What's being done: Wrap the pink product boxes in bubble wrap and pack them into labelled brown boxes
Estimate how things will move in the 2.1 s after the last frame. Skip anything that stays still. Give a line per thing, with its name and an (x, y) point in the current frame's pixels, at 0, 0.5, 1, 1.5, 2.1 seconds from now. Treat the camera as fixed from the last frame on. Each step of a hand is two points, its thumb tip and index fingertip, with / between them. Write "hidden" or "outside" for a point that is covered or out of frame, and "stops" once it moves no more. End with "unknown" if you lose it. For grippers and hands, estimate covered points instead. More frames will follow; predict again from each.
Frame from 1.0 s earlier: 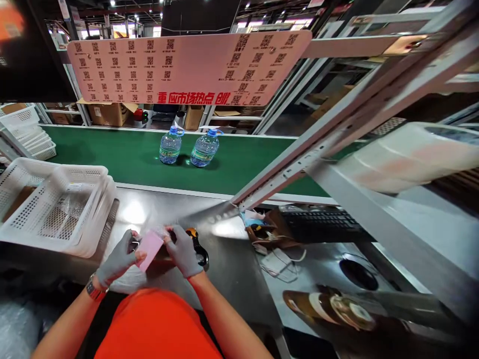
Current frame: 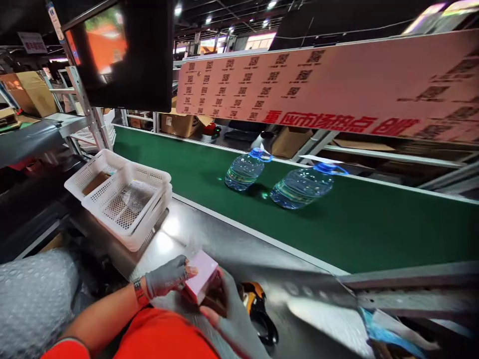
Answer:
pink product box: (201, 276) (211, 281) (224, 301) (215, 297) (213, 296)
clear bubble wrap bag: (191, 254) (191, 253) (200, 266) (202, 256) (209, 261)
left hand: (197, 273)/(191, 270) (190, 262)/(184, 270) (192, 253)/(191, 263) (202, 266)/(199, 274) (202, 266)/(200, 271)
right hand: (202, 296)/(208, 264) (202, 297)/(216, 265) (222, 309)/(213, 272) (217, 301)/(211, 279) (216, 299)/(216, 282)

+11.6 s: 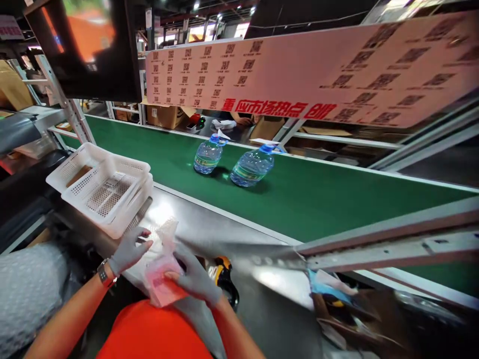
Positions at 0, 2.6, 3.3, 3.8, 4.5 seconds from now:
pink product box: (165, 281) (172, 266) (188, 263) (181, 279) (179, 275)
clear bubble wrap bag: (163, 280) (172, 264) (186, 261) (181, 277) (178, 274)
clear bubble wrap bag: (164, 237) (164, 231) (171, 231) (173, 240) (173, 239)
left hand: (150, 240)/(148, 235) (171, 239)/(167, 246) (170, 242)/(173, 245) (167, 256)/(174, 260) (163, 251)/(168, 252)
right hand: (165, 274)/(160, 249) (171, 276)/(173, 261) (194, 254)/(201, 242) (183, 273)/(182, 262) (180, 272)/(190, 242)

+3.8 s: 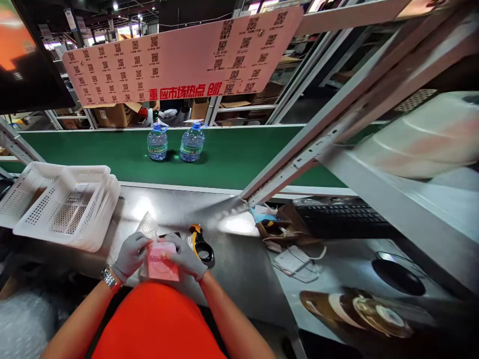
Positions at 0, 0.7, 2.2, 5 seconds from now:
pink product box: (162, 260) (160, 259) hidden (169, 250)
clear bubble wrap bag: (162, 259) (159, 258) hidden (168, 249)
clear bubble wrap bag: (147, 229) (147, 229) (148, 231) (162, 228)
left hand: (146, 246)/(153, 247) (142, 243)/(146, 242) (136, 231)/(136, 234) (150, 241)/(152, 245)
right hand: (162, 254)/(159, 246) (160, 255)/(162, 226) unknown

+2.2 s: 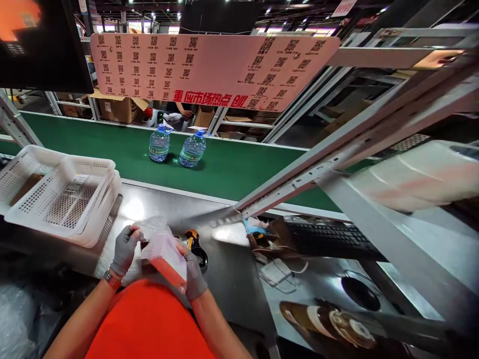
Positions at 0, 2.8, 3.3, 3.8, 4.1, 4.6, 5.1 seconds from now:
pink product box: hidden (169, 253) (170, 251) (155, 265) (153, 268) stops
clear bubble wrap bag: hidden (169, 251) (169, 249) (155, 264) (153, 267) (152, 268) (156, 269)
clear bubble wrap bag: (153, 231) (165, 230) (165, 227) (159, 238) (152, 237) (154, 245) (154, 243)
small open brown cardboard box: (150, 265) (150, 265) (150, 265) (150, 265) (150, 265) (150, 265) (181, 244)
left hand: (141, 230)/(139, 233) (153, 242)/(153, 246) (153, 241)/(151, 244) (142, 247)/(144, 248) (138, 251)/(141, 252) (148, 253)/(147, 254) (150, 257)/(146, 258)

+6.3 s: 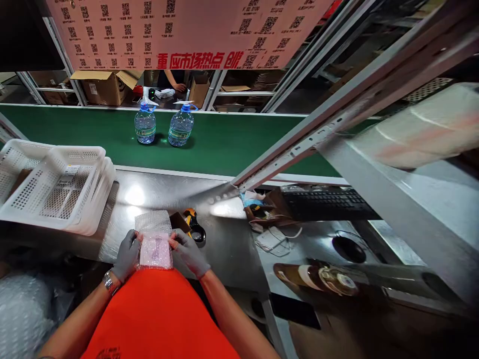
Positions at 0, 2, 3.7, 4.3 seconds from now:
small open brown cardboard box: (178, 223) (163, 209) stops
left hand: (144, 234)/(139, 242) (134, 243)/(139, 240) (144, 249)/(133, 251) (142, 250)/(134, 252)

